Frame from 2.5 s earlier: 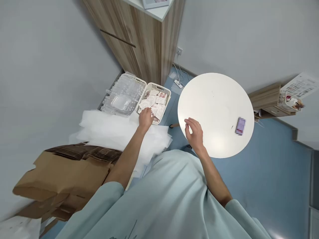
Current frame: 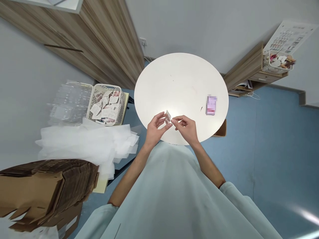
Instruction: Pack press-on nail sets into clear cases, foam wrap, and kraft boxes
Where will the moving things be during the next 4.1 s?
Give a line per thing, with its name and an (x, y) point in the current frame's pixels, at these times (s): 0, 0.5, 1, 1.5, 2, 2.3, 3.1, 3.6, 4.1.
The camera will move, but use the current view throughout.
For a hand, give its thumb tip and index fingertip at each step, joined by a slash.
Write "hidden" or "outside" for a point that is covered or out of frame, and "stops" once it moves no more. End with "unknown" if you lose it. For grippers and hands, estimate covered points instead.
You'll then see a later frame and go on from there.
white card of press-on nails: (168, 118) (168, 122) (169, 128) (166, 123) (167, 125) (168, 125) (166, 127) (169, 126) (181, 126)
left hand: (172, 123)/(165, 112) (162, 126)/(159, 117) (163, 132)/(170, 128) (168, 130)/(164, 121) (163, 127)/(160, 121) (162, 127)/(161, 122) (161, 124)/(162, 119) (163, 123)/(165, 118) (178, 130)/(176, 125)
right hand: (171, 120)/(172, 121) (174, 117)/(175, 121) (174, 121)/(174, 126) (171, 123)/(172, 125) (172, 119)/(175, 123) (173, 119)/(176, 123) (172, 134)/(173, 132) (176, 132)/(177, 131) (187, 120)/(187, 120)

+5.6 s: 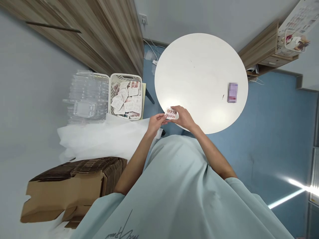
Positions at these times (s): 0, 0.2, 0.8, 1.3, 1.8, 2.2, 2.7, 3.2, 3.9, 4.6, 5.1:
clear hinged plastic case: (84, 108) (84, 108) (84, 108) (83, 109) (85, 107) (126, 102) (191, 112) (206, 113) (205, 109) (182, 114) (163, 123)
left hand: (169, 114)/(167, 115) (167, 115)/(165, 115) (132, 113)/(131, 109) (95, 105)/(76, 100) (97, 106)/(82, 101) (138, 105)/(120, 91) (200, 118)/(189, 99) (215, 120)/(206, 103) (209, 116)/(199, 99) (177, 113)/(173, 111) (159, 122)/(154, 119)
right hand: (168, 119)/(169, 108) (171, 119)/(169, 107) (171, 115)/(170, 103) (155, 110)/(152, 97) (158, 112)/(156, 100) (159, 115)/(158, 100) (196, 119)/(190, 103) (212, 120)/(206, 107) (218, 109)/(215, 106) (191, 123)/(186, 122) (174, 116)/(175, 109)

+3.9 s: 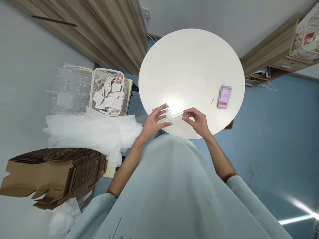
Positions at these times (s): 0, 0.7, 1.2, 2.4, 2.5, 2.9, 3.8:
white card of press-on nails: (155, 112) (155, 112) (156, 112) (173, 112) (170, 117) (172, 125) (173, 127)
clear hinged plastic case: (172, 116) (149, 117) (133, 124) (162, 119) (165, 119) (172, 117) (174, 121)
left hand: (172, 124)/(168, 104) (144, 116)/(143, 113) (126, 122)/(124, 119) (157, 117)/(158, 114) (160, 116)/(160, 113) (168, 113)/(167, 111) (168, 118)/(170, 115)
right hand: (183, 117)/(183, 113) (156, 129)/(149, 127) (155, 117)/(157, 110) (175, 115)/(180, 112) (174, 119)/(178, 115) (176, 123)/(176, 122) (178, 106)/(177, 109)

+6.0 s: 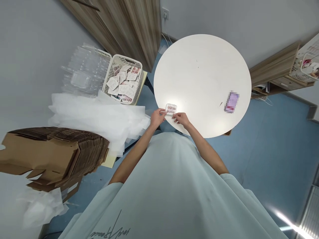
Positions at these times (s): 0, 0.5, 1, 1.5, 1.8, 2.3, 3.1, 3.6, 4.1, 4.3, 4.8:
white foam wrap sheet: hidden hidden (114, 121) (109, 119) (110, 120) (111, 129) (178, 101) (198, 107) (205, 105) (198, 105) (191, 105)
left hand: (167, 112)/(166, 111) (167, 114)/(166, 111) (113, 122)/(106, 117) (108, 125)/(106, 120) (106, 126)/(110, 123) (99, 122)/(107, 116) (174, 106)/(170, 104) (196, 110)/(194, 108) (194, 112)/(193, 111) (185, 109)/(185, 108) (174, 109)/(174, 104)
right hand: (172, 114)/(173, 117) (172, 115)/(173, 121) (144, 110)/(148, 115) (121, 118)/(125, 121) (119, 120)/(122, 122) (103, 121)/(101, 117) (180, 112)/(181, 104) (202, 111)/(197, 106) (204, 112)/(202, 112) (206, 111)/(206, 113) (202, 109)/(205, 113)

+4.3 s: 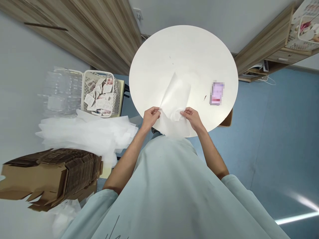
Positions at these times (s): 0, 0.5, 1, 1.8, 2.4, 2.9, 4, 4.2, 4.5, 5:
white card of press-on nails: (152, 114) (153, 111) (155, 114) (171, 119) (168, 120) hidden hidden hidden hidden hidden
clear hinged plastic case: (152, 114) (153, 111) (155, 114) (170, 119) (167, 120) (164, 121) (164, 121) (164, 121) hidden hidden
white foam wrap sheet: (173, 106) (172, 106) (174, 105) (175, 106) (171, 104) (169, 104) (167, 106) (165, 106) stops
left hand: (160, 113)/(161, 111) (154, 114)/(154, 108) (153, 120)/(157, 111) (165, 124)/(171, 115) (164, 118)/(165, 115) (163, 120)/(163, 121) (158, 119)/(160, 120) (158, 119)/(159, 121) (157, 119)/(159, 120) (167, 130)/(167, 120)
right hand: (181, 112)/(184, 113) (183, 108)/(188, 111) (186, 108)/(189, 110) (186, 126)/(187, 127) (168, 124)/(169, 126) (164, 125)/(166, 126) (169, 121)/(170, 122) (168, 120)/(170, 121) (166, 120)/(169, 120) (168, 120)/(172, 120)

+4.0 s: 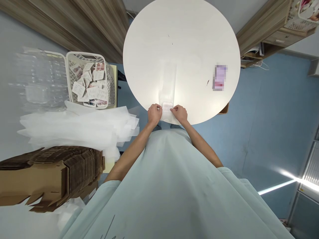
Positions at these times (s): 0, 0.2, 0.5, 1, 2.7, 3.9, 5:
white foam wrap sheet: (168, 92) (167, 93) (165, 92) (165, 93) (163, 91) (164, 96) (165, 101)
left hand: (160, 107)/(162, 108) (160, 108)/(161, 109) (159, 108)/(160, 109) (170, 118)/(170, 108) (161, 103)/(156, 94) (161, 103)/(161, 107) (163, 106)/(161, 107)
right hand: (171, 109)/(173, 110) (170, 108)/(172, 109) (169, 108)/(171, 108) (171, 108)/(174, 108) (170, 101)/(170, 96) (169, 98)/(170, 98) (170, 103)/(169, 101)

